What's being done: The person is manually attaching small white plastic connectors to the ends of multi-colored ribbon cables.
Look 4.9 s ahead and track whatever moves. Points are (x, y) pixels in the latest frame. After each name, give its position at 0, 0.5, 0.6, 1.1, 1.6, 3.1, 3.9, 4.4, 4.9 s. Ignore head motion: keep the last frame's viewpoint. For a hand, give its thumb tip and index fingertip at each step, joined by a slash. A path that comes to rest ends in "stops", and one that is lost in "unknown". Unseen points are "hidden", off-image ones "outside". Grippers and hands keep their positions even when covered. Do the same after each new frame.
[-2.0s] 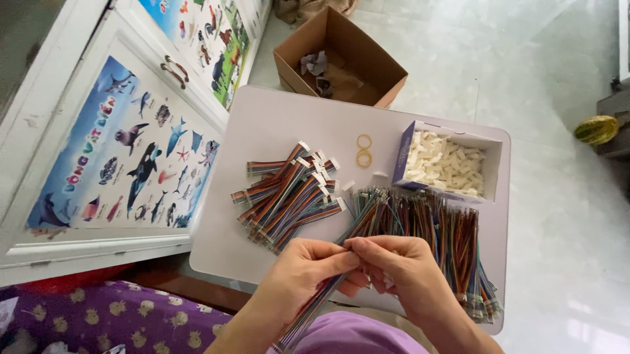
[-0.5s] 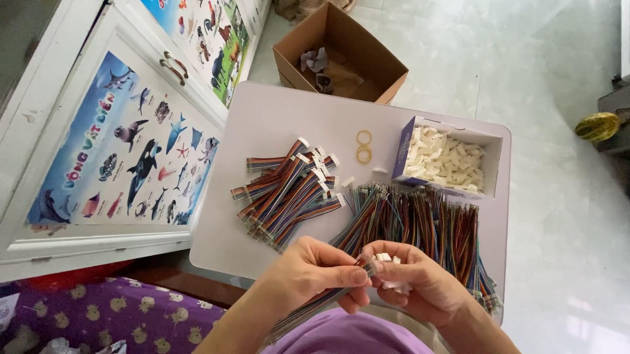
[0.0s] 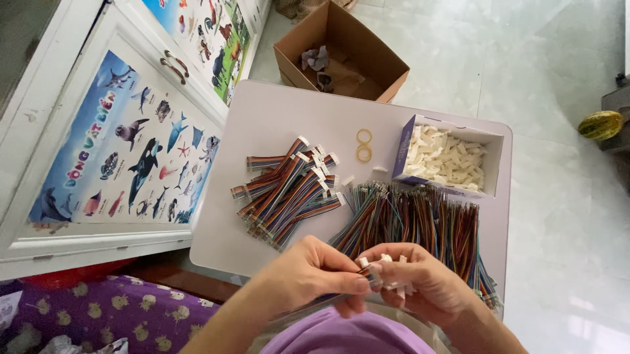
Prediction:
multi-colored ribbon cable: (317, 302) (309, 294) (309, 295) (306, 289) (308, 290) (287, 200) hidden hidden hidden
multi-colored ribbon cable: hidden hidden hidden hidden hidden hidden (378, 229) (395, 250) (393, 230)
handful of white plastic connectors: (396, 275) (404, 277) (404, 276) (399, 265) (397, 258) (444, 239) hidden hidden hidden
left hand: (361, 282)/(364, 289) (356, 281)/(353, 292) (356, 281)/(353, 292) (352, 276)/(350, 286) (354, 273)/(351, 281) (324, 203)/(317, 188) (371, 270)/(371, 245) (387, 240)/(406, 262) (395, 268)/(406, 265)
right hand: (377, 265)/(363, 262) (382, 268)/(366, 262) (381, 264)/(367, 261) (374, 265)/(361, 260) (365, 265)/(364, 259) (452, 201)/(425, 218) (384, 249)/(380, 269) (414, 293)/(402, 291) (393, 283)/(381, 295)

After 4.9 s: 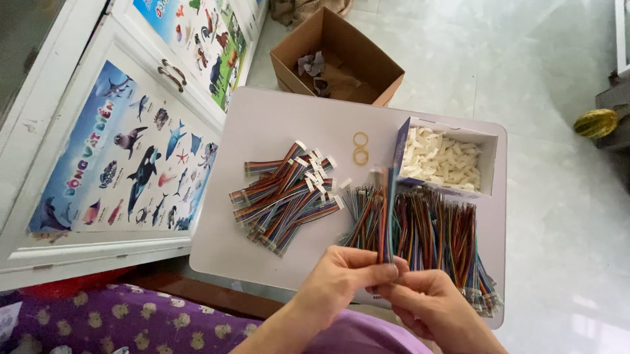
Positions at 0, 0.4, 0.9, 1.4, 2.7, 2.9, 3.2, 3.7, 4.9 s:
multi-colored ribbon cable: (387, 231) (343, 265) (345, 293) (339, 281) (329, 293) (329, 291) (314, 297) (312, 296) (310, 288)
handful of white plastic connectors: hidden hidden (417, 260) (391, 270) (396, 287) (394, 294) (396, 292) (404, 290) (402, 268)
left hand: (389, 270)/(400, 267) (354, 207)/(366, 207) (387, 258)/(389, 266) (376, 249)/(384, 261) (356, 267)/(364, 277) (355, 264)/(363, 271) (357, 281)/(357, 294) (360, 280)/(356, 293) (351, 268)/(351, 286)
right hand: (387, 284)/(377, 297) (377, 313)/(364, 306) (396, 227)/(375, 240) (381, 229)/(363, 235) (379, 248)/(360, 246) (377, 265)/(363, 270) (387, 265)/(366, 266) (387, 268)/(373, 264) (369, 266)/(361, 263)

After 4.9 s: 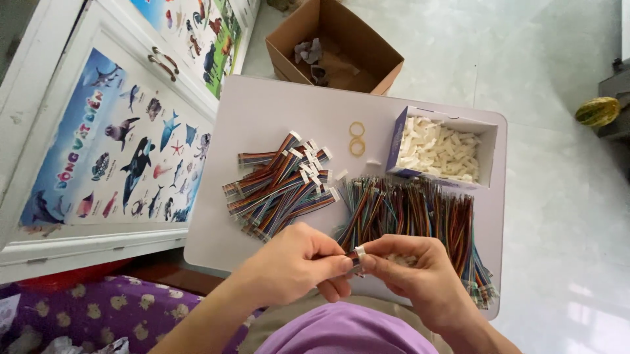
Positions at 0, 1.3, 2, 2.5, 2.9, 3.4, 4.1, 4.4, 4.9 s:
multi-colored ribbon cable: hidden hidden (364, 222) (375, 223) (359, 223) (351, 271) (345, 283) (335, 285) (328, 287)
handful of white plastic connectors: (404, 261) (438, 245) hidden hidden hidden hidden hidden hidden (408, 267)
left hand: (352, 261)/(351, 279) (331, 218)/(325, 206) (359, 263)/(356, 257) (382, 262)/(396, 256) (367, 225)/(376, 224) (373, 229)/(383, 233) (376, 247)/(386, 256) (366, 238)/(378, 250) (362, 239)/(374, 254)
right hand: (370, 259)/(361, 256) (438, 200)/(413, 215) (368, 241)/(368, 262) (384, 270)/(384, 289) (370, 278)/(355, 286) (400, 249)/(402, 267) (387, 217)/(363, 230) (391, 212)/(363, 228) (392, 219)/(360, 231)

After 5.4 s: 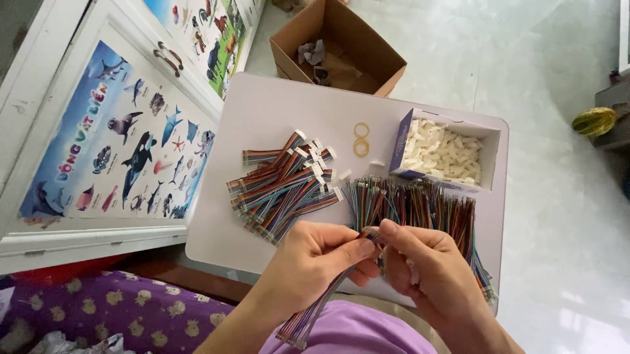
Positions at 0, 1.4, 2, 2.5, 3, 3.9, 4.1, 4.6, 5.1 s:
multi-colored ribbon cable: (331, 288) (323, 284) (326, 300) (307, 293) (306, 290) (308, 287) (307, 286) (314, 266) (325, 240)
handful of white plastic connectors: hidden (406, 275) (388, 271) (403, 284) (410, 273) (399, 260) (396, 264) (395, 248) (404, 244)
left hand: (366, 243)/(376, 252) (358, 244)/(367, 253) (363, 269)/(369, 279) (356, 274)/(354, 286) (357, 275)/(351, 288) (355, 274)/(350, 285) (348, 271)/(349, 285) (348, 249)/(347, 260) (368, 231)/(364, 243)
right hand: (396, 225)/(388, 254) (398, 229)/(355, 235) (384, 236)/(364, 236) (383, 258)/(368, 257) (384, 266)/(368, 260) (368, 267)/(361, 264) (367, 265)/(358, 261) (365, 243)/(358, 242) (382, 238)/(373, 241)

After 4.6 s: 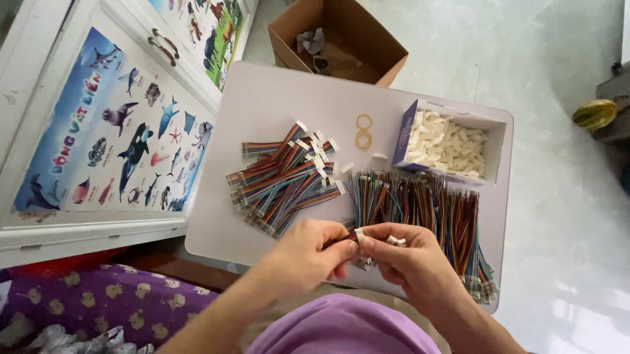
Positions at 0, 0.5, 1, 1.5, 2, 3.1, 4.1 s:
multi-colored ribbon cable: (313, 260) (324, 233) (322, 242) hidden hidden hidden hidden
multi-colored ribbon cable: hidden hidden hidden hidden (369, 226) (388, 210) (362, 279)
handful of white plastic connectors: (396, 242) (404, 238) (400, 237) (424, 239) hidden hidden hidden
left hand: (348, 242)/(347, 254) (369, 224)/(364, 237) (359, 229)/(349, 232) (359, 236)/(337, 216) (373, 255)/(362, 268) (385, 251)/(402, 251) (390, 257)/(394, 267)
right hand: (366, 237)/(358, 236) (382, 232)/(373, 235) (378, 227)/(368, 228) (423, 199)/(394, 209) (391, 245)/(381, 266) (389, 264)/(389, 283) (405, 204)/(378, 226)

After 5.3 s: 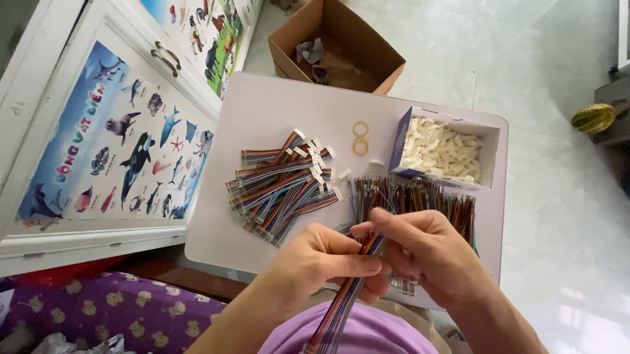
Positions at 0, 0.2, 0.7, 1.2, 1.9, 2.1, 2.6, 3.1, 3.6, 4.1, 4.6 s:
multi-colored ribbon cable: (349, 290) (349, 289) (344, 291) (336, 284) (322, 271) (320, 296) (316, 298) (306, 293) (310, 292) (306, 288) (304, 290)
handful of white plastic connectors: hidden hidden hidden hidden (399, 252) (397, 264) (383, 273) (395, 270) (396, 276) (404, 285) (409, 286)
left hand: (373, 263)/(381, 271) (372, 261)/(381, 265) (374, 262)/(381, 271) (367, 240)/(376, 255) (353, 227)/(365, 232) (360, 269)/(362, 276) (352, 269)/(359, 278) (345, 266)/(353, 273) (353, 271)/(357, 279) (350, 275)/(350, 286) (352, 275)/(348, 286)
right hand: (388, 210)/(361, 235) (388, 211)/(361, 231) (375, 225)/(355, 231) (396, 215)/(397, 254) (395, 213)/(374, 212) (393, 243)/(375, 244) (376, 252)/(354, 242) (374, 261)/(367, 258) (372, 259)/(358, 252) (378, 260)/(362, 257) (378, 263)/(362, 259)

